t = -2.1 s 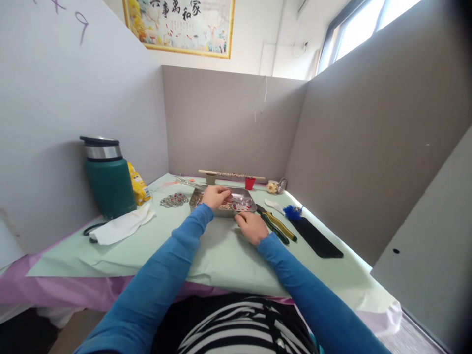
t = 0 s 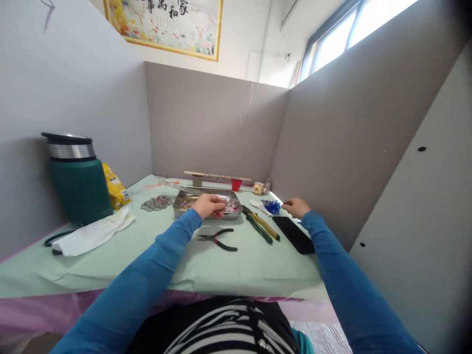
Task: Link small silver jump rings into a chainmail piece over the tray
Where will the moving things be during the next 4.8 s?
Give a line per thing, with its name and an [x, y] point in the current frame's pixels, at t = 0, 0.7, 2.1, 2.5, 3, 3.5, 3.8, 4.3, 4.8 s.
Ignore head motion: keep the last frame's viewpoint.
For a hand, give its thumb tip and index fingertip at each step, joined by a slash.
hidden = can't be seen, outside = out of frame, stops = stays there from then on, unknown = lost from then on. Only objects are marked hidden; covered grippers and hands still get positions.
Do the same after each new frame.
right hand: [280, 207]/[281, 207] [283, 232]/[297, 224] [283, 232]/[295, 224] [283, 233]/[295, 224] [283, 233]/[295, 224] [283, 232]/[295, 224] [284, 233]/[295, 224] [284, 233]/[295, 224] [297, 216]/[294, 217]

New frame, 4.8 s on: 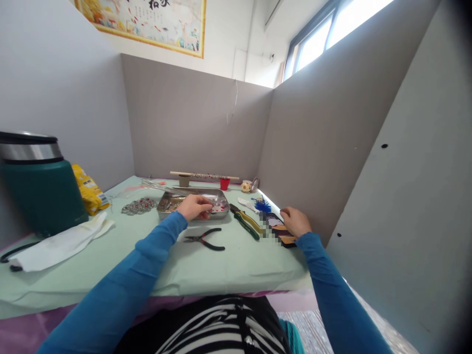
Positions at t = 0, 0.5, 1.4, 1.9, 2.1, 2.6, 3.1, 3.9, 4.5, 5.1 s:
right hand: [282, 212]/[279, 213] [220, 199]/[218, 202] [215, 205]/[214, 208] [259, 211]/[253, 205] [292, 230]/[284, 219] [230, 203]/[229, 203] [217, 205]/[214, 203] [214, 204]/[215, 209] [213, 205]/[216, 212] [215, 205]/[216, 206]

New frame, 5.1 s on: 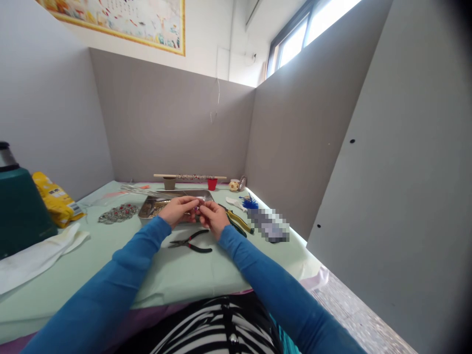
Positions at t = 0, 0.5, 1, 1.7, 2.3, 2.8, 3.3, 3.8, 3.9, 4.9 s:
left hand: [202, 203]/[203, 202] [198, 202]/[204, 201] [203, 205]/[203, 202] [204, 212]/[202, 212] [204, 208]/[202, 210] [204, 207]/[200, 207] [205, 206]/[201, 206] [204, 205]/[204, 202] stops

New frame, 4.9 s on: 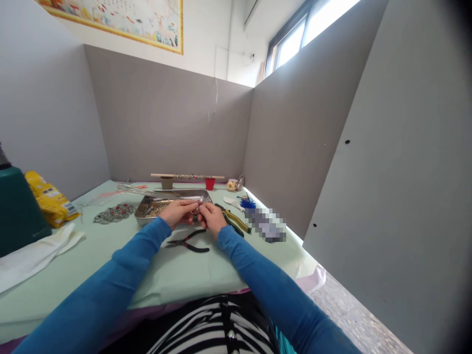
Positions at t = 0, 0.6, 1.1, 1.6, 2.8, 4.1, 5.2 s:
left hand: [201, 205]/[202, 205] [200, 204]/[202, 203] [200, 204]/[203, 203] [202, 206]/[205, 204] [200, 205]/[201, 203] [203, 209]/[199, 210] [204, 211]/[200, 214]

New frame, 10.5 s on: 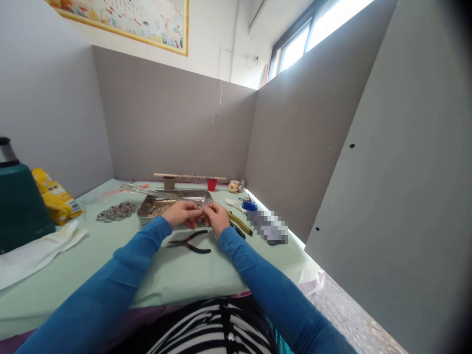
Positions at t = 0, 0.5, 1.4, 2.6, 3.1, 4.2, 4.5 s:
small silver chainmail piece: [203, 209] [202, 210] [202, 210] [202, 211] [202, 212] [199, 209] [185, 199]
left hand: [206, 212]/[201, 215] [207, 214]/[200, 215] [207, 213]/[200, 215] [206, 213]/[202, 214] [205, 213]/[201, 214] [202, 210]/[198, 211] [187, 196]/[185, 198]
right hand: [203, 208]/[205, 212] [203, 208]/[204, 213] [203, 208]/[204, 213] [204, 207]/[205, 212] [203, 208]/[205, 213] [201, 207]/[202, 211] [181, 248]/[185, 239]

